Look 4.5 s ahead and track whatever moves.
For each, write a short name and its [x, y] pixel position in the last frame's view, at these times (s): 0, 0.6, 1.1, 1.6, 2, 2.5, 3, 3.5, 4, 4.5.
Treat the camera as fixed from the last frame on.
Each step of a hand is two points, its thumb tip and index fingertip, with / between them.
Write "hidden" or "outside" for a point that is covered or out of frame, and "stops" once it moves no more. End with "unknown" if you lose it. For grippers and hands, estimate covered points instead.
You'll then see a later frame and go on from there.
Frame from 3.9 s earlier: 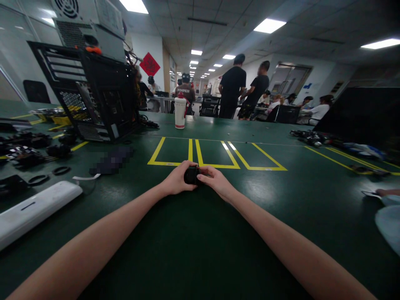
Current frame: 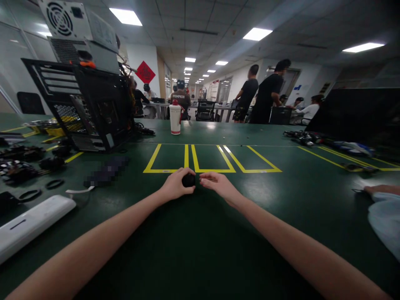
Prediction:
left hand: [193, 188]/[194, 176] [201, 183]/[197, 168] [199, 184]/[199, 165] [196, 186]/[198, 165] [196, 188]/[198, 166] stops
right hand: [202, 183]/[199, 178] [200, 174]/[197, 171] [199, 175]/[197, 169] [198, 179]/[196, 170] [197, 182]/[197, 173] stops

